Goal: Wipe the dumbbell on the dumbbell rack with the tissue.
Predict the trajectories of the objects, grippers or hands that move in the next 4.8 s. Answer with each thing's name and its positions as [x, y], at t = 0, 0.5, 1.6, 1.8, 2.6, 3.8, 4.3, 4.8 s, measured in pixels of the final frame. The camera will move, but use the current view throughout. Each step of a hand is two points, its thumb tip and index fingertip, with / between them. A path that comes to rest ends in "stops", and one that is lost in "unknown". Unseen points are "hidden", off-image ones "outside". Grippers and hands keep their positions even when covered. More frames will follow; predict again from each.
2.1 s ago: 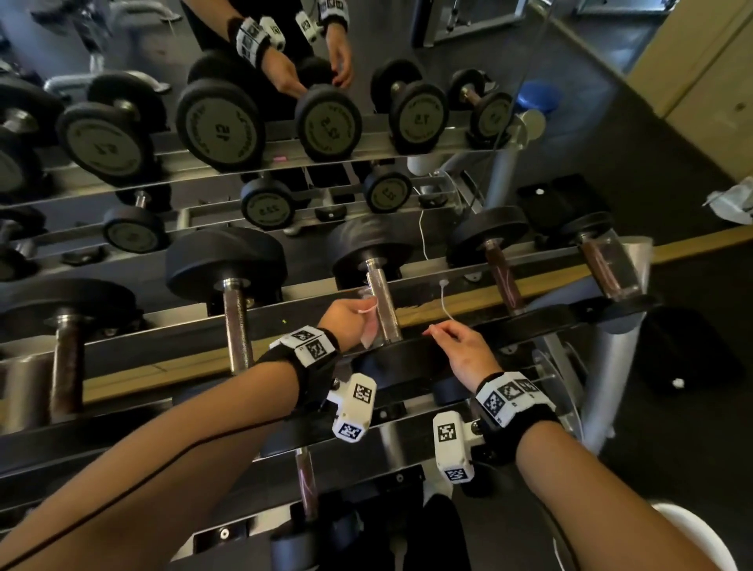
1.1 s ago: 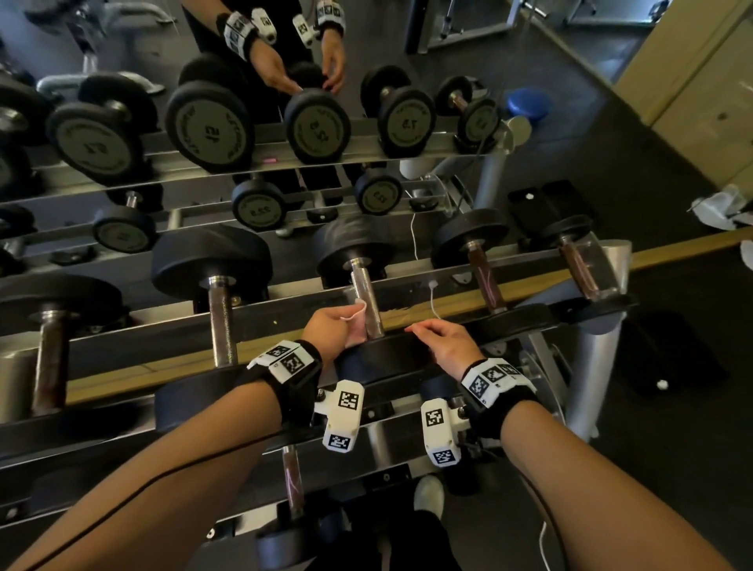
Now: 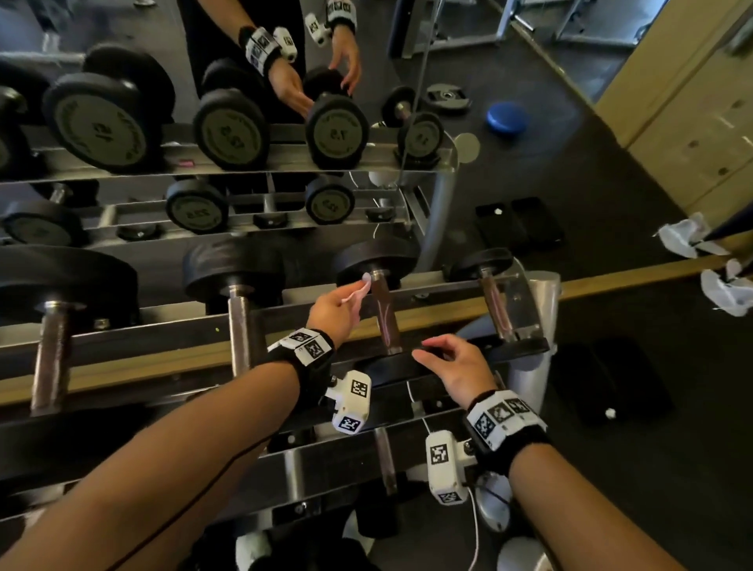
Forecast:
pink-stained white tissue: [359, 293] [379, 318] [377, 325] [381, 338] [368, 321] [363, 315] [379, 292] [368, 326]
left hand: [355, 297]/[369, 282] [387, 324]/[388, 340] [379, 322]/[390, 320] [387, 343]/[390, 342] [376, 309]/[382, 314] [362, 318]/[366, 299] [382, 309]/[392, 291] [369, 316]/[378, 315]

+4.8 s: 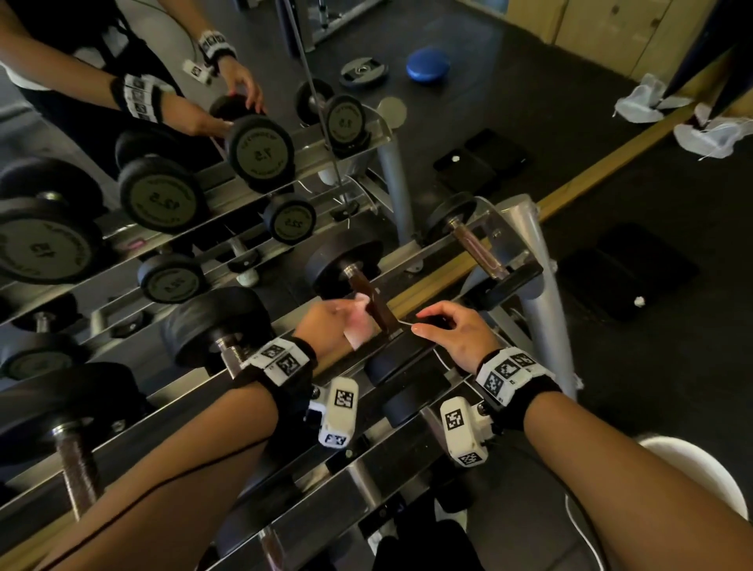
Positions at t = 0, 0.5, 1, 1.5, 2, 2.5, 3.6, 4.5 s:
pink-stained white tissue: [360, 323] [362, 296] [358, 311] [368, 309] [365, 303] [378, 324] [343, 324] [369, 329]
left hand: [356, 313]/[365, 308] [363, 316]/[367, 308] [365, 314]/[373, 311] [381, 315]/[379, 325] [371, 307]/[377, 317] [384, 323]/[384, 338] [330, 308]/[345, 317] [353, 315]/[361, 319]
right hand: [412, 329]/[417, 319] [414, 329]/[417, 318] [413, 329]/[417, 319] [413, 327]/[417, 318] [414, 327]/[418, 319] [413, 328]/[417, 319] [413, 328]/[417, 320] [391, 335]/[388, 300]

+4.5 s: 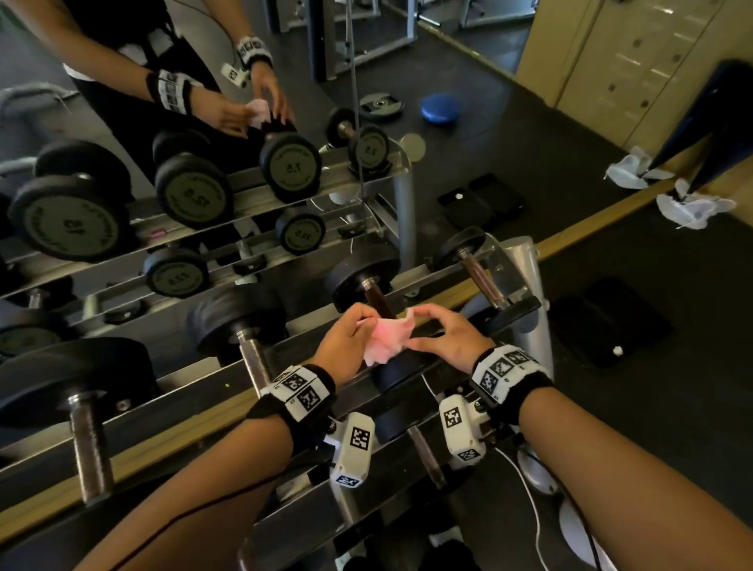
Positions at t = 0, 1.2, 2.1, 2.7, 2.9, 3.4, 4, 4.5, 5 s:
pink-stained white tissue: [387, 337] [389, 293] [409, 295] [419, 304] [389, 292] [412, 305] [399, 326] [404, 303] [417, 306]
left hand: [373, 323]/[382, 326] [405, 354]/[393, 342] [407, 352]/[402, 353] [410, 352]/[402, 352] [406, 354]/[400, 349] stops
right hand: [407, 345]/[406, 313] [392, 297]/[375, 293] [394, 296]/[390, 300] [409, 304]/[409, 313] [393, 300]/[379, 303] [412, 298]/[411, 310] [406, 327]/[402, 338] [406, 293]/[391, 295] [424, 297]/[404, 299]

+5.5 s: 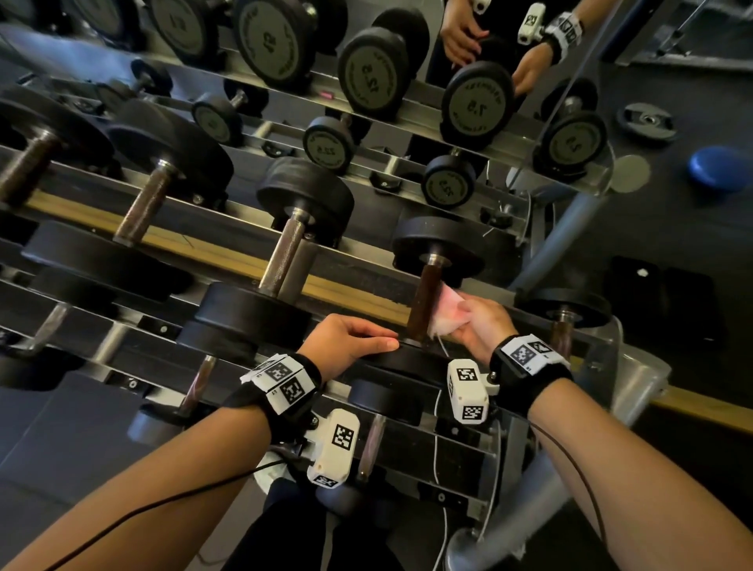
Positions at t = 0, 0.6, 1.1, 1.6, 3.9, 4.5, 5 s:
pink-stained white tissue: [447, 312] [454, 314] [449, 323] [442, 333] [465, 308] [447, 329] [432, 341]
left hand: [395, 344]/[397, 336] [395, 344]/[397, 338] [395, 344]/[397, 337] [394, 344]/[396, 337] [385, 348]/[391, 332] [385, 347]/[390, 331] [375, 363]/[381, 331]
right hand: [459, 311]/[449, 299] [469, 311]/[452, 293] [459, 327]/[439, 299] [448, 341]/[431, 313] [465, 302]/[447, 293] [453, 322]/[436, 316] [445, 345]/[430, 346]

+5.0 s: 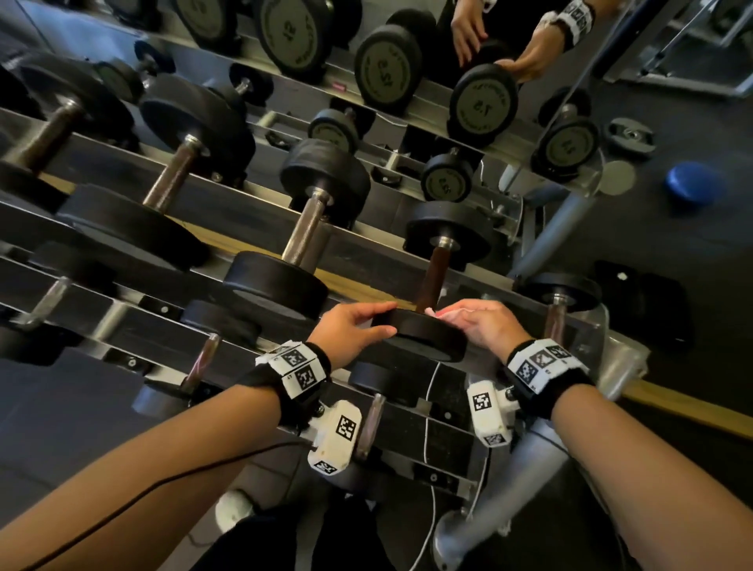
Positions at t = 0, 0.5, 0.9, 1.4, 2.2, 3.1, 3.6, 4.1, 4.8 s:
pink-stained white tissue: [442, 314] [276, 322] [225, 389] [222, 364] [215, 372] [199, 390] [208, 378] [222, 369] [214, 360]
left hand: [392, 331]/[397, 303] [175, 383]/[184, 375] [126, 398]/[132, 390] [167, 389]/[166, 375] [173, 382]/[178, 375] stops
right hand: [454, 318]/[440, 319] [287, 300]/[270, 299] [231, 385]/[225, 375] [217, 355]/[215, 353] [213, 364]/[203, 359] [197, 393]/[189, 393] [206, 373]/[201, 361] [222, 361]/[214, 357] [209, 366]/[199, 352]

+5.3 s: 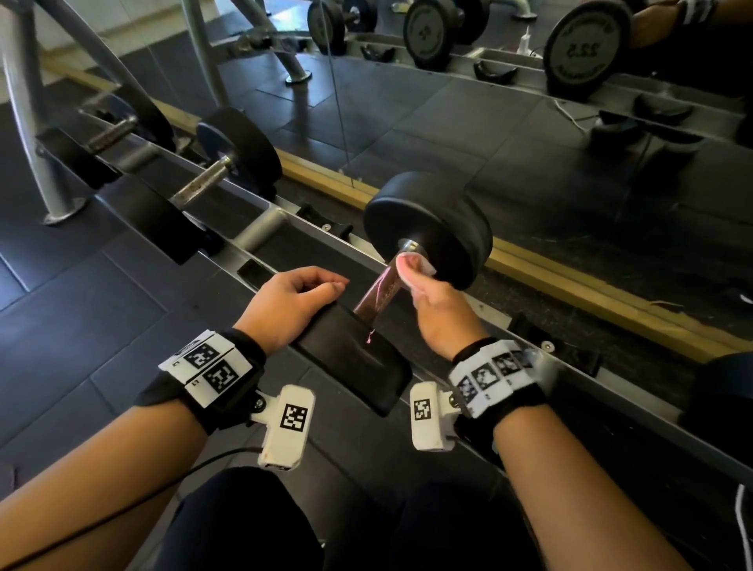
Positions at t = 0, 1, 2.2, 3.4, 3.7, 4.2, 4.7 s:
pink-stained white tissue: [413, 267] [390, 311] [388, 261] [369, 283] [363, 284] [357, 297] [358, 270]
left hand: [342, 285]/[350, 283] [341, 284]/[348, 283] [330, 277]/[335, 272] [328, 275]/[319, 257] stops
right hand: [408, 288]/[396, 257] [390, 325]/[369, 312] [403, 294]/[368, 271] [377, 294]/[348, 282] [382, 308]/[342, 287] [376, 318]/[332, 300] [364, 268]/[340, 266]

